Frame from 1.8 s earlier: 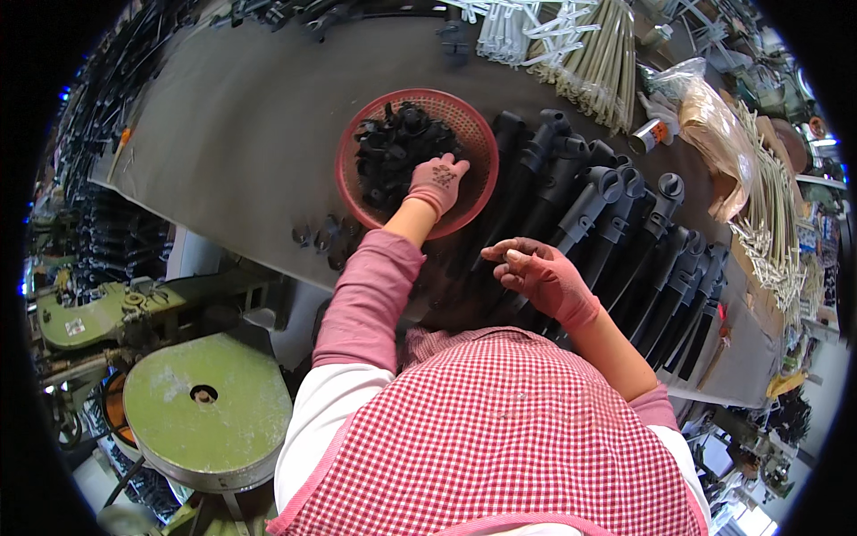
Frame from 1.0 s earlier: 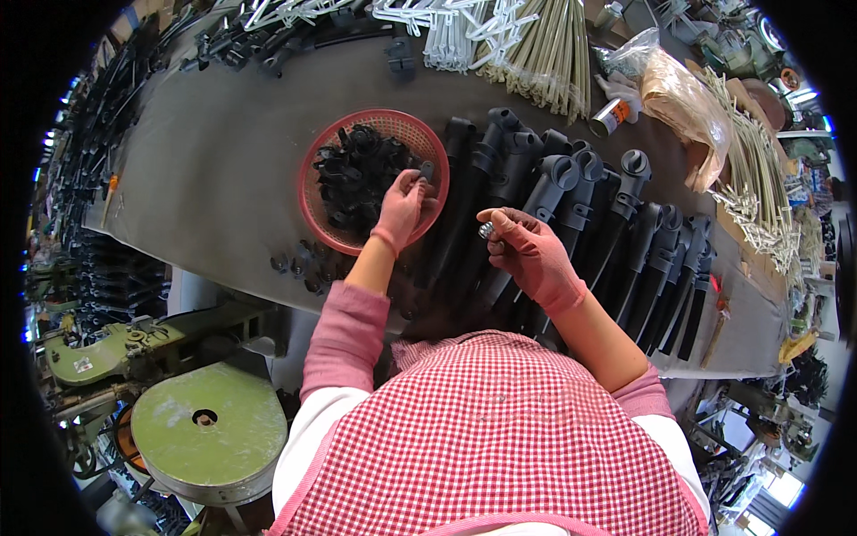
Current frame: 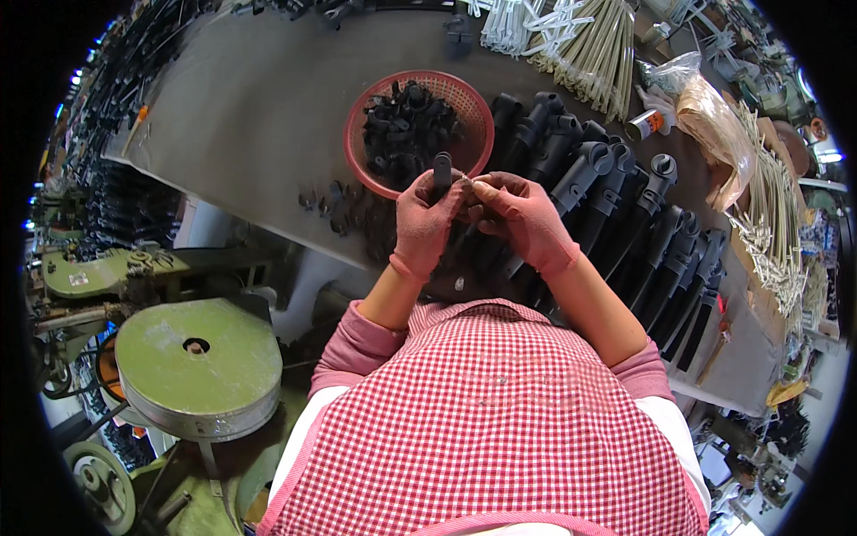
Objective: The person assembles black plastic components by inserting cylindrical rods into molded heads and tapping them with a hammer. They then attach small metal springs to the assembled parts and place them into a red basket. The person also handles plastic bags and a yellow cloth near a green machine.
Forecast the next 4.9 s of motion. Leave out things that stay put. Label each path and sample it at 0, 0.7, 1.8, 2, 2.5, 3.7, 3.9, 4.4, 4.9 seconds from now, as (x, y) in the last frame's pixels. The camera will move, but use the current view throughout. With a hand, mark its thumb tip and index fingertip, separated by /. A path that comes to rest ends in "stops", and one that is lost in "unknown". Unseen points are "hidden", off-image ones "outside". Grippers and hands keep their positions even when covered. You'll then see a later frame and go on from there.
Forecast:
black plastic clip: (442, 172) (450, 157) (392, 219) (321, 250) (306, 202) stops
black plastic clip: hidden hidden hidden hidden hidden (460, 202) (403, 223) (301, 219) (301, 214)
small metal spring: (467, 184) (486, 173) hidden hidden hidden hidden hidden hidden hidden
small metal spring: hidden hidden hidden hidden (478, 208) (464, 220) (410, 236) hidden hidden
left hand: (464, 185)/(468, 176) (457, 172)/(472, 171) (395, 223)/(405, 207) (319, 249)/(325, 244) (364, 190)/(360, 188) (444, 215)/(453, 200) (391, 238)/(404, 229) (289, 223)/(295, 226) (397, 170)/(392, 161)
right hand: (484, 178)/(473, 184) (491, 170)/(484, 167) (429, 232)/(419, 223) (457, 212)/(451, 210) (485, 202)/(481, 205) (467, 227)/(463, 212) (471, 262)/(467, 249) (472, 298)/(475, 296) (475, 251)/(481, 244)

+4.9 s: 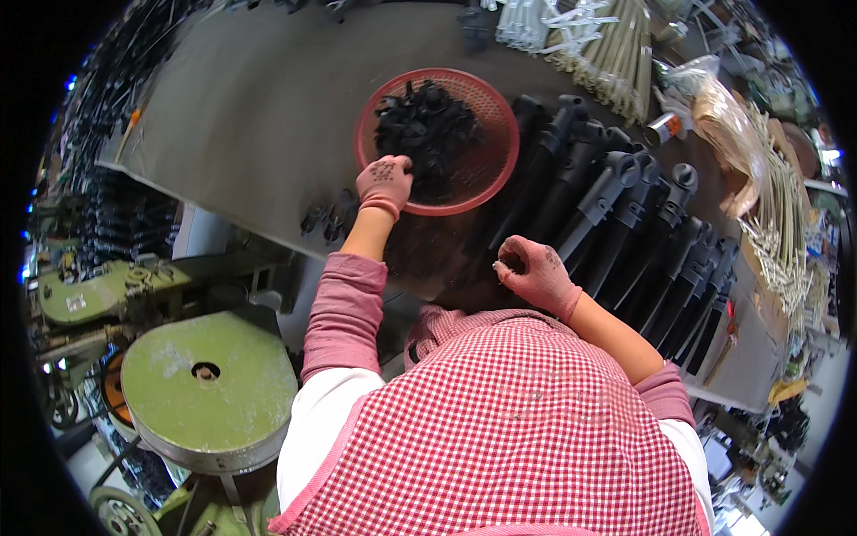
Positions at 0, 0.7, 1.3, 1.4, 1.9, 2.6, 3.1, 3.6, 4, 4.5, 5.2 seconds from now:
black plastic clip: hidden (426, 146) (483, 193) (482, 221) (438, 294) hidden hidden hidden hidden hidden hidden
small metal spring: (497, 265) (510, 224) (484, 212) (485, 235) hidden hidden hidden hidden hidden hidden hidden
left hand: (411, 176)/(405, 165) (410, 145)/(412, 140) (468, 207)/(475, 203) (468, 231)/(473, 228) (429, 304)/(434, 299) (360, 304)/(363, 300) (476, 371)/(470, 376) (471, 450)/(469, 450) (406, 476)/(405, 473) (252, 485)/(249, 471) (237, 473)/(226, 466)
right hand: (499, 268)/(504, 260) (524, 218)/(518, 217) (497, 207)/(492, 197) (489, 226)/(483, 218) (443, 305)/(442, 295) (390, 275)/(392, 266) (528, 368)/(522, 353) (523, 340)/(518, 323) (467, 425)/(460, 406) (408, 464)/(412, 443) (250, 504)/(224, 483)

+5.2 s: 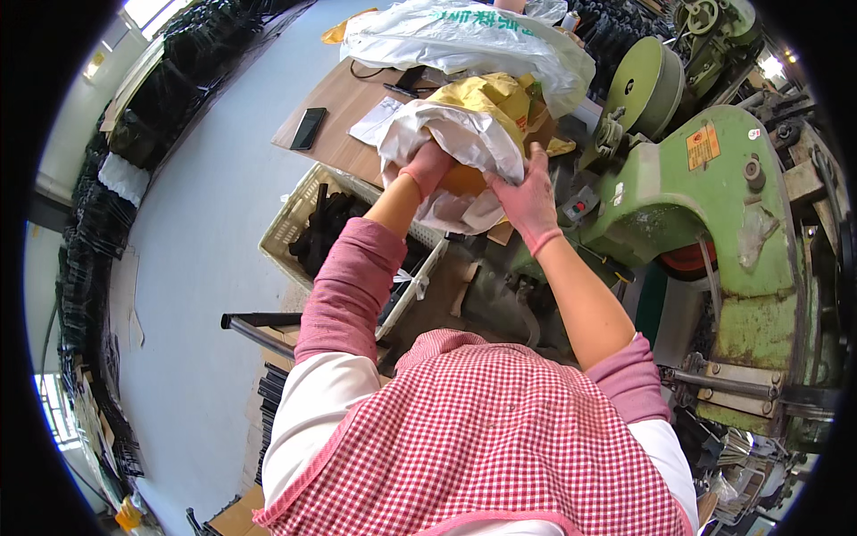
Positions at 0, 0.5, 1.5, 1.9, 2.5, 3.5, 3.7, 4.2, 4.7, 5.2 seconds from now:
yellow sack with white lining: (462, 145) (420, 168) (440, 162) (451, 142) (448, 159) (465, 152) (471, 155) (435, 159) (473, 175) (481, 157)
left hand: (459, 151)/(468, 136) (425, 181)/(424, 177) (457, 114)/(461, 116) (416, 177)/(430, 179) unknown
right hand: (486, 178)/(529, 149) (432, 239)/(420, 206) (471, 215)/(472, 184) (494, 176)/(494, 165) (470, 196)/(471, 186) (487, 170)/(491, 157) (507, 158)/(507, 143) (482, 167)/(467, 139) (524, 222)/(531, 215) (549, 283)/(566, 259)

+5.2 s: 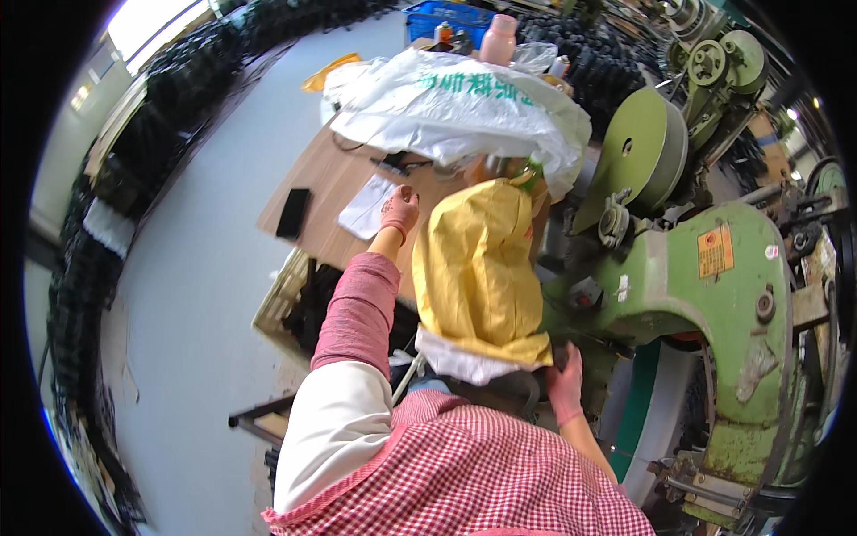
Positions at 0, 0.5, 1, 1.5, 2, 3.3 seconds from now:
clear glass bottle: (501, 166) (461, 223) (393, 323) (428, 397) (450, 348) (531, 390)
round metal bottle lid: hidden hidden (405, 314) (433, 405) (493, 362) (639, 392)
left hand: (416, 196)/(408, 190) (456, 185)/(441, 167) (425, 333)/(389, 300) (439, 406)/(441, 370) (463, 362)/(465, 327) (534, 457)/(544, 382)
right hand: (552, 368)/(569, 344) (575, 402)/(572, 393) (385, 344)/(417, 288) (442, 437)/(434, 390) (495, 400)/(506, 340) (666, 402)/(633, 365)

